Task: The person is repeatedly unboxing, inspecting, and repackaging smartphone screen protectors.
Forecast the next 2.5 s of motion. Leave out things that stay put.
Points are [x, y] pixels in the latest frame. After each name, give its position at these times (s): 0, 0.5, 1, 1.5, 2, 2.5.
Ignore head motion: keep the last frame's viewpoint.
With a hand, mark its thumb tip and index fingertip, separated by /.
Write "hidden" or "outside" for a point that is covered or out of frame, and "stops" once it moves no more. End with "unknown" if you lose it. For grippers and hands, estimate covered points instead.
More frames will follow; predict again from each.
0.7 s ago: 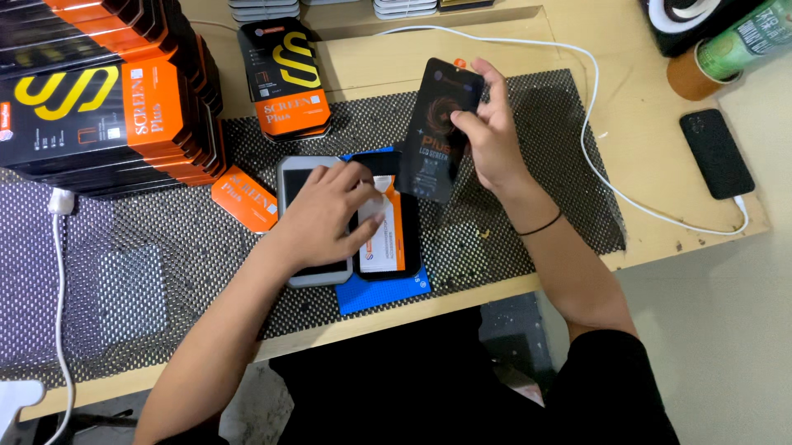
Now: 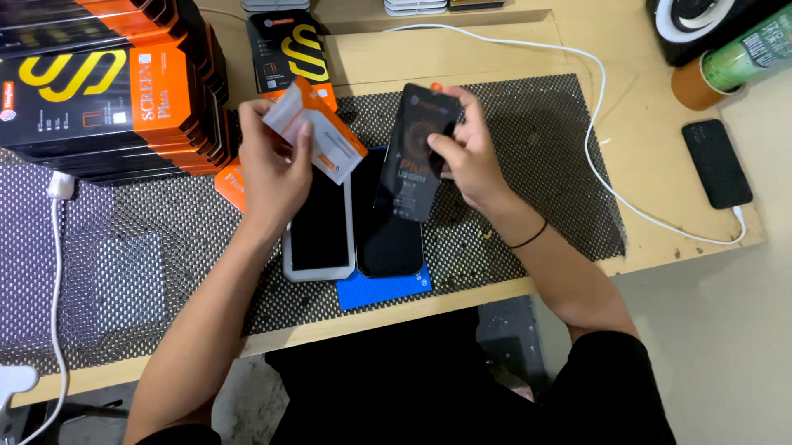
black phone screen with printed Plus film: [418, 152] [385, 213] [388, 219] [388, 217] [388, 217] hidden
white and orange wipe packet: [317, 131] [312, 133] [351, 160] [387, 214] stops
black hinged screen box with white foam-lined lid: [354, 216] [354, 216] [354, 216] [354, 216] [354, 216] [379, 212]
left hand: [306, 122]/[282, 119] [300, 123]/[276, 111] [340, 147]/[318, 116] [379, 209]/[366, 159] [317, 147]/[281, 138] [349, 161]/[350, 141]
right hand: [432, 136]/[446, 96] [386, 195]/[389, 144] [397, 190]/[393, 151] [392, 189]/[387, 167] [396, 175]/[386, 155] [420, 135]/[407, 136]

